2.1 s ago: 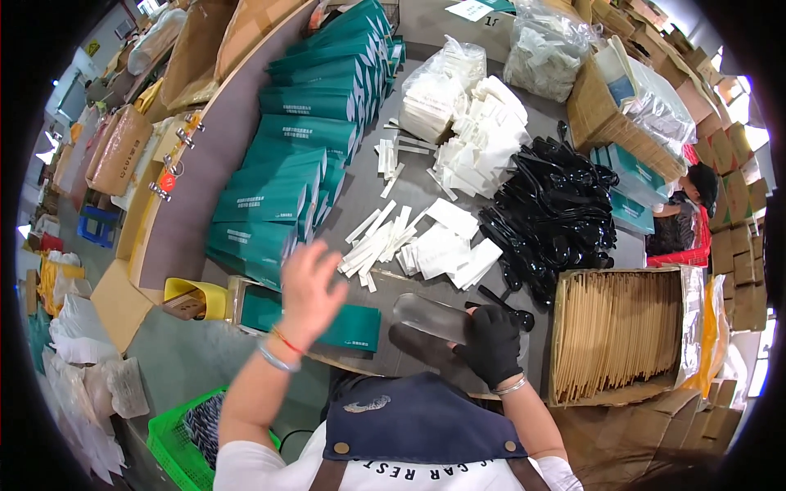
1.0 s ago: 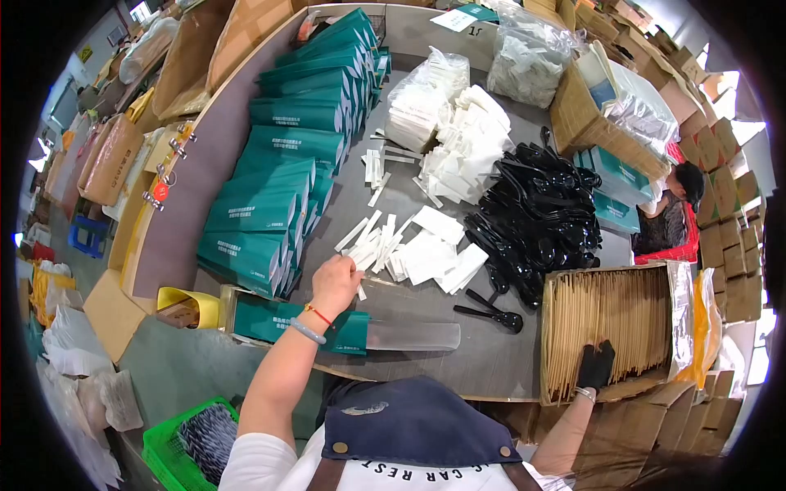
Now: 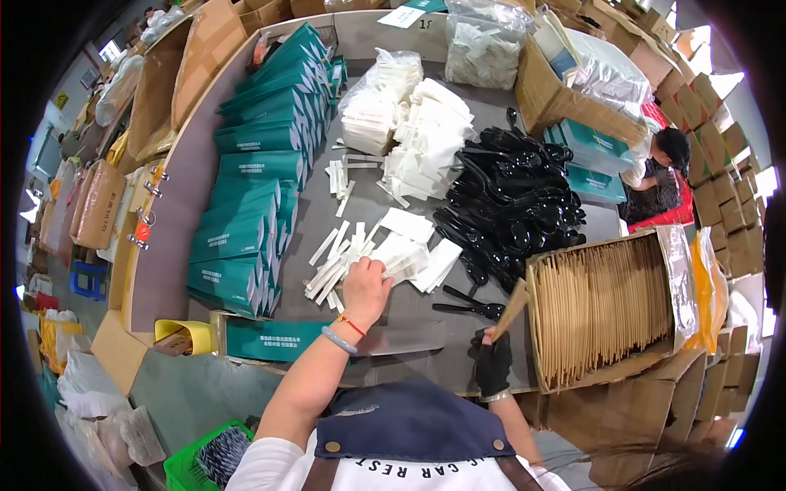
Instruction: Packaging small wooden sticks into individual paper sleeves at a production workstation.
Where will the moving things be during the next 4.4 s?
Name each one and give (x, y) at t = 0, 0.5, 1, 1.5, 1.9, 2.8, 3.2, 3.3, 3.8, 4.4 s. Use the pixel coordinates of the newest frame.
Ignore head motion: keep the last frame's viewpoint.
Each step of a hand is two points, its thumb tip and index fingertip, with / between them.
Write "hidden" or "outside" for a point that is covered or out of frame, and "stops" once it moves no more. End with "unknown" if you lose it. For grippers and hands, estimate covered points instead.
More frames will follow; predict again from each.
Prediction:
clear plastic guide chute: (395, 339) (395, 339) (395, 339) (395, 339) (398, 336) (380, 343) (360, 334) stops
green paper sleeve: (290, 340) (290, 340) (283, 342) (294, 341) (304, 341) (221, 291) stops
pair of wooden chopsticks: (508, 313) (436, 301) (386, 332) (386, 348) hidden hidden hidden hidden hidden hidden
white napkin and toothpick packet: (398, 260) (393, 340) (377, 346) hidden hidden hidden hidden hidden hidden hidden
white napkin and toothpick packet: hidden hidden hidden hidden hidden hidden hidden hidden (344, 267) (401, 260)
black plastic spoon: (472, 309) (463, 311) (423, 323) (382, 335) hidden hidden hidden hidden hidden hidden
left hand: (388, 280)/(382, 273) (374, 355)/(379, 336) (351, 371)/(350, 341) (367, 363)/(367, 326) (372, 353)/(386, 331) (356, 345)/(321, 308) (341, 307)/(326, 289) (335, 294)/(327, 287) (353, 282)/(350, 280) (386, 274)/(382, 261)
right hand: (487, 335)/(486, 333) (467, 313)/(471, 305) (423, 347)/(416, 328) (409, 350)/(404, 344) (396, 357)/(401, 326) (418, 363)/(425, 327) (403, 340)/(409, 309) (466, 320)/(475, 298) (589, 329)/(596, 326) (606, 328)/(607, 323)

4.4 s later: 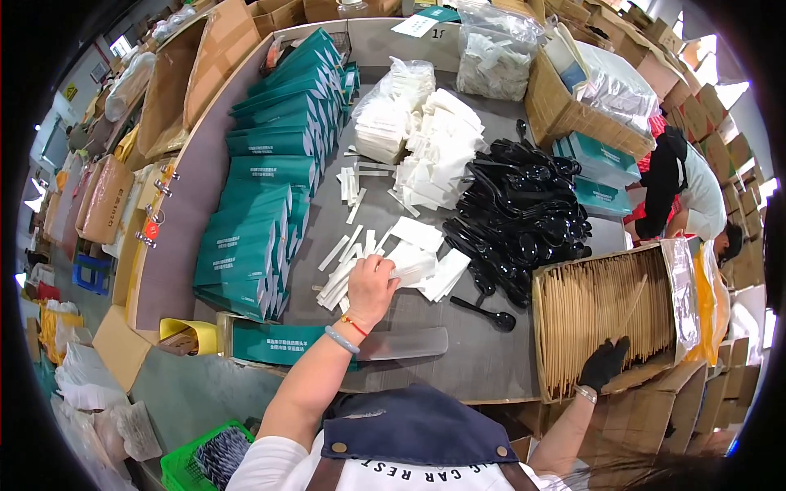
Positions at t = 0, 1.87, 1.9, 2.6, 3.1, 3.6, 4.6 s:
green paper sleeve: (292, 344) (315, 345) (314, 343) (245, 275) (231, 280) (231, 280) hidden
pair of wooden chopsticks: (634, 309) (400, 355) (396, 356) (324, 307) (277, 271) (277, 271) hidden
left hand: (396, 281)/(392, 269) (377, 364)/(383, 329) (377, 365)/(383, 330) (310, 306)/(321, 292) (364, 351)/(334, 314) (365, 350)/(332, 313) (291, 255)/(255, 235)
right hand: (610, 341)/(611, 336) (396, 355)/(406, 347) (404, 354)/(414, 345) (435, 351)/(448, 319) (430, 368)/(436, 335) (428, 370)/(438, 337) (451, 336)/(462, 310)

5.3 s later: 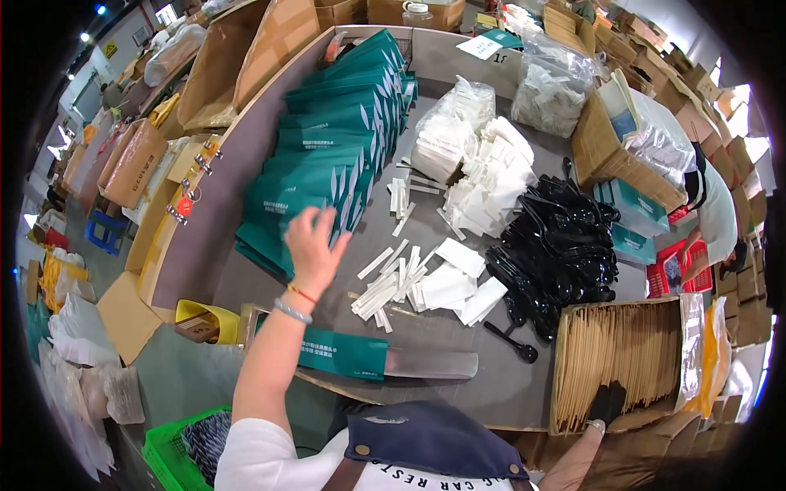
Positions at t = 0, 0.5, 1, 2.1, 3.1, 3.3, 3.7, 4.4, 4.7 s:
clear plastic guide chute: (425, 363) (425, 363) (425, 363) (425, 363) (423, 363) (460, 344) (443, 367) (427, 363) (427, 363)
green paper sleeve: (322, 351) (322, 351) (322, 351) (312, 354) (322, 346) (284, 251) (269, 277) stops
pair of wooden chopsticks: hidden (645, 350) (499, 331) (425, 370) hidden hidden hidden hidden hidden
white napkin and toothpick packet: hidden (373, 256) (434, 295) (403, 363) hidden hidden hidden hidden hidden
black plastic spoon: (513, 342) (513, 342) hidden (432, 357) hidden hidden hidden hidden hidden
left hand: (347, 240)/(333, 216) (367, 267)/(365, 268) (421, 305)/(419, 295) (375, 384)/(374, 347) (372, 371)/(384, 360) (321, 295)/(329, 281) (383, 362)/(356, 320) (380, 323)/(373, 306) (373, 304)/(371, 303)
right hand: (606, 385)/(614, 383) (619, 383)/(614, 383) (506, 346)/(514, 339) (461, 379)/(456, 360) (433, 381)/(443, 349) (467, 371)/(485, 341) (455, 385)/(468, 354) (452, 360)/(469, 334) (604, 372)/(611, 371)

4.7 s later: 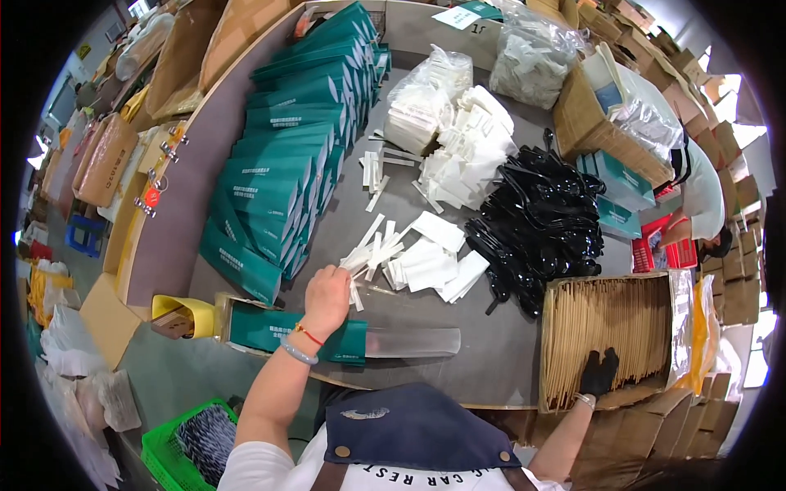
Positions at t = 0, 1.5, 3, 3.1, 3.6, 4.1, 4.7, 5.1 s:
clear plastic guide chute: (407, 342) (407, 342) (407, 342) (422, 336) (430, 331) (392, 346) (411, 344) (411, 344)
green paper sleeve: (290, 331) (290, 331) (318, 330) (312, 338) (240, 255) stops
left hand: (351, 284)/(348, 283) (381, 352)/(388, 346) (382, 352)/(397, 323) (373, 354)/(391, 335) (337, 320)/(325, 294) (366, 344)/(339, 304) (350, 274)/(349, 276) (405, 285)/(404, 272)
right hand: (591, 348)/(598, 347) (498, 278)/(513, 271) (393, 355)/(400, 335) (395, 355)/(402, 329) (440, 353)/(454, 322) (389, 366)/(395, 333) (592, 357)/(598, 356) (592, 361)/(590, 363)

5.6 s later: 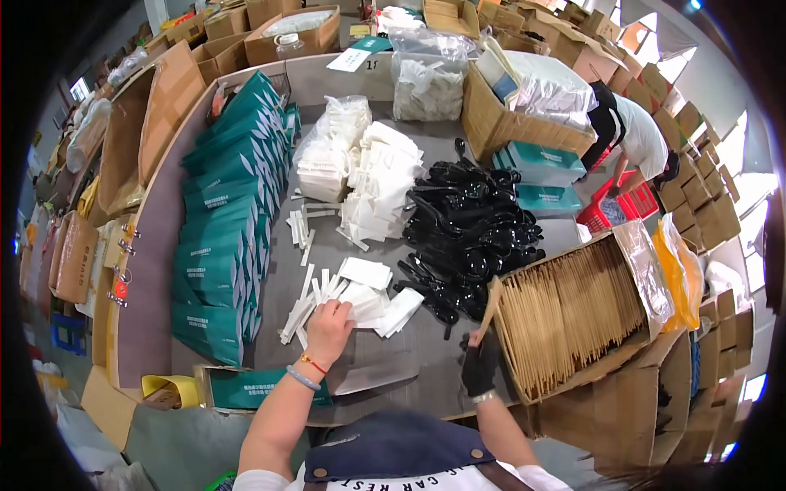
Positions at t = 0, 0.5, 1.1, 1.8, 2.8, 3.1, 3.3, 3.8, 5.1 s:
clear plastic guide chute: (371, 374) (371, 374) (371, 374) (371, 374) (373, 364) (366, 377) (339, 380) (349, 373) (349, 373)
green paper sleeve: (265, 388) (265, 388) (265, 388) (272, 388) (205, 326) stops
pair of wooden chopsticks: (488, 312) (425, 269) (408, 327) (368, 379) hidden hidden hidden hidden hidden
white napkin and toothpick packet: (364, 307) (366, 310) (374, 376) (363, 384) hidden hidden hidden hidden hidden
black plastic spoon: hidden hidden (425, 337) (367, 366) hidden hidden hidden hidden hidden
left hand: (353, 324)/(352, 309) (354, 326)/(352, 316) (358, 388)/(357, 370) (342, 404)/(334, 369) (305, 370)/(284, 342) (336, 385)/(300, 354) (334, 383)/(304, 352) (302, 329)/(297, 326) (356, 382)/(354, 371)
right hand: (474, 336)/(472, 338) (445, 304)/(458, 289) (433, 349)/(436, 329) (401, 378)/(389, 366) (405, 380)/(407, 347) (399, 392)/(396, 360) (360, 398)/(355, 367) (566, 330)/(573, 328) (451, 305)/(465, 291)

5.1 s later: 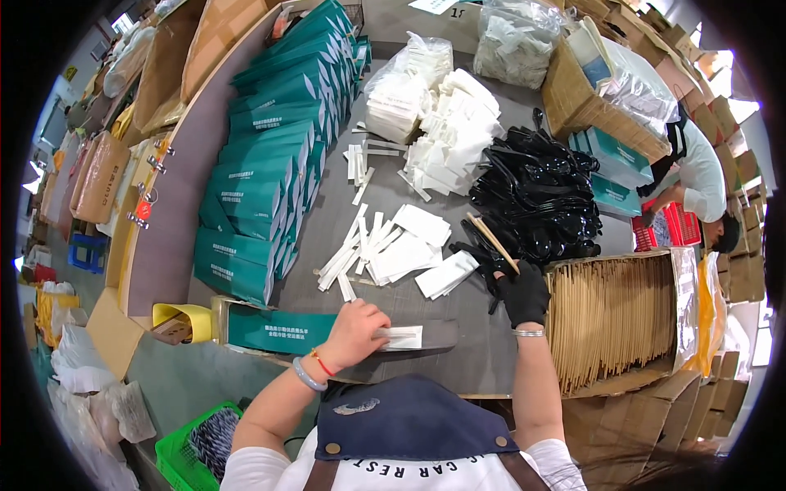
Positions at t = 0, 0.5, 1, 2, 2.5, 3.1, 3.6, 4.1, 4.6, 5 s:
clear plastic guide chute: (413, 336) (413, 336) (413, 336) (414, 327) (392, 340) (406, 336) stops
green paper sleeve: (293, 330) (293, 330) (307, 332) (233, 242) stops
pair of wooden chopsticks: (495, 244) (401, 334) (393, 340) hidden hidden hidden hidden hidden hidden hidden
pair of wooden chopsticks: hidden hidden hidden hidden hidden hidden (615, 301) (500, 244) (440, 323) (415, 339)
white napkin and toothpick packet: hidden hidden hidden hidden hidden hidden (400, 258) (404, 334) (402, 340) (388, 341)
black plastic spoon: (481, 260) (399, 328) (393, 327) hidden hidden hidden hidden hidden hidden hidden
black plastic spoon: hidden hidden hidden hidden hidden hidden hidden (481, 261) (422, 330) (398, 328)
left hand: (387, 339)/(387, 327) (368, 371)/(376, 349) (375, 359)/(379, 319) (340, 320)/(322, 286) (364, 339)/(334, 298) (349, 277)/(344, 274) (386, 271)/(383, 257) (390, 338)/(389, 324) (373, 371)/(382, 349) (358, 359)/(357, 323)
right hand: (499, 277)/(515, 266) (429, 347)/(431, 323) (407, 351)/(398, 333) (435, 347)/(446, 311) (394, 360)/(400, 326) (598, 337)/(600, 343) (602, 333)/(605, 327) (496, 277)/(513, 268) (454, 342)/(458, 317) (440, 345)/(427, 326)

